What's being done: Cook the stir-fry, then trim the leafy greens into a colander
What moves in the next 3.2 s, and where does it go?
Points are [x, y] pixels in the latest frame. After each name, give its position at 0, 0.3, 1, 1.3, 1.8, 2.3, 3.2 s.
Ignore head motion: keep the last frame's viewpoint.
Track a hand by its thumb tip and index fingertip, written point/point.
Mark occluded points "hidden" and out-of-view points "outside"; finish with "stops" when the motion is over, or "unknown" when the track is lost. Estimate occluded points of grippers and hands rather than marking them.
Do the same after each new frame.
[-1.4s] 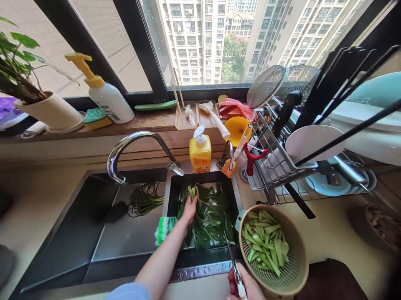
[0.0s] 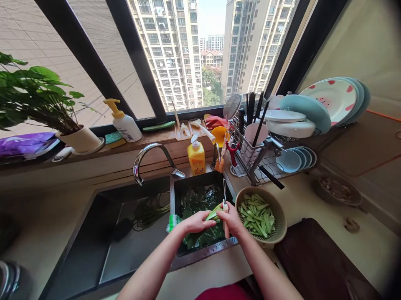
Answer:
white-handled kitchen scissors: [226, 206] [228, 204] [264, 246] [274, 247] [247, 257] [210, 254] [262, 247]
bunch of leafy greens with long stalks: [213, 214] [214, 213] [259, 218] [257, 218] [169, 223] outside hidden
left hand: [216, 224]/[215, 223] [214, 226]/[215, 226] [262, 229]/[253, 231] [275, 229]/[263, 229] [181, 209]/[183, 207] outside [208, 210]/[209, 211]
right hand: [217, 211]/[220, 208] [222, 210]/[224, 204] [257, 252]/[253, 241] [263, 244]/[267, 252] [244, 273]/[234, 260] [204, 279]/[204, 252] [259, 263]/[248, 245]

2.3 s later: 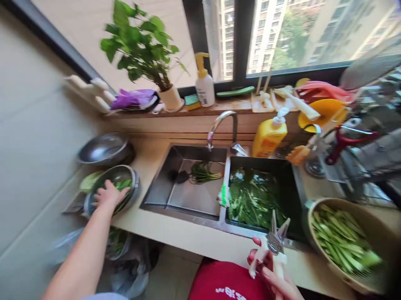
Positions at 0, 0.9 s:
white-handled kitchen scissors: [273, 247] [368, 294]
left hand: [130, 186]/[115, 182] [261, 198]/[261, 199]
right hand: [268, 268]/[261, 238] outside/[331, 271]

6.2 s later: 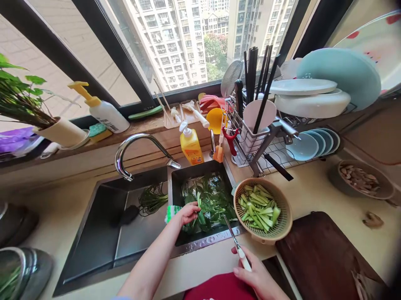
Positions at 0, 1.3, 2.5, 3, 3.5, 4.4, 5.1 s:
white-handled kitchen scissors: [239, 250] [274, 245] [225, 254] [238, 256] [238, 244] [217, 210] [222, 207]
small sprig of leafy greens: [198, 207] [255, 202] hidden hidden hidden hidden hidden
bunch of leafy greens with pale stems: hidden hidden hidden hidden hidden [204, 209] [193, 198]
left hand: [202, 208]/[202, 204] [258, 210]/[254, 198] unknown
right hand: [234, 270]/[231, 254] [265, 250]/[263, 254] [212, 267]/[218, 259] [227, 273]/[229, 260] [232, 262]/[231, 250] [208, 217]/[213, 214] [213, 214]/[215, 211]

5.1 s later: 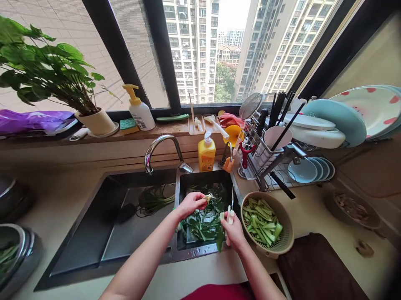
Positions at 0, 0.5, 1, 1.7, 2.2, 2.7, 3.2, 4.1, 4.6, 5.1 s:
white-handled kitchen scissors: [231, 213] [226, 215] [229, 215] [234, 214] [256, 217] [270, 255] [277, 258] [277, 259] [273, 252] [274, 255]
bunch of leafy greens with pale stems: [206, 200] [207, 229] [215, 222] [220, 222] [234, 213] [262, 223] [265, 225] [266, 207] [264, 209] [267, 212]
left hand: [207, 200]/[207, 201] [218, 221]/[216, 217] [218, 231]/[220, 218] [225, 228]/[228, 218] [234, 222]/[231, 224] [263, 231]/[255, 234] [271, 232]/[261, 232] [265, 208]/[261, 208] [268, 214]/[263, 214] [273, 216]/[266, 215]
right hand: [222, 219]/[223, 217] [218, 219]/[222, 218] [220, 220]/[223, 216] [224, 219]/[228, 214] [244, 220]/[247, 214] [261, 262]/[260, 260] [270, 266]/[275, 271] [274, 265]/[267, 272] [266, 252]/[262, 262] [268, 257]/[265, 269]

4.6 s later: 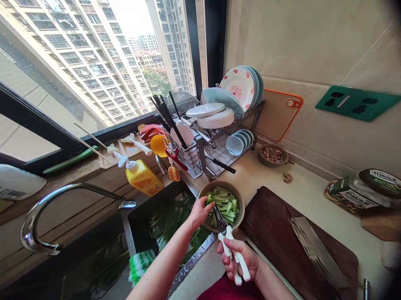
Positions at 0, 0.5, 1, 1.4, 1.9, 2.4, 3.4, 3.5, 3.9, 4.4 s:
white-handled kitchen scissors: [226, 233] [228, 236] [231, 235] [232, 237] [210, 255] [186, 274] [209, 249] [209, 252] [214, 250] [217, 248]
bunch of leafy greens with pale stems: [209, 201] [210, 202] [213, 205] [210, 204] outside hidden hidden hidden hidden hidden
left hand: [215, 202]/[214, 204] [217, 202]/[216, 203] [220, 204]/[217, 205] [216, 203]/[214, 205] [91, 286]/[96, 286] outside unknown
right hand: [222, 238]/[220, 251] [225, 241]/[223, 255] [226, 242]/[225, 252] [229, 244]/[226, 255] unknown

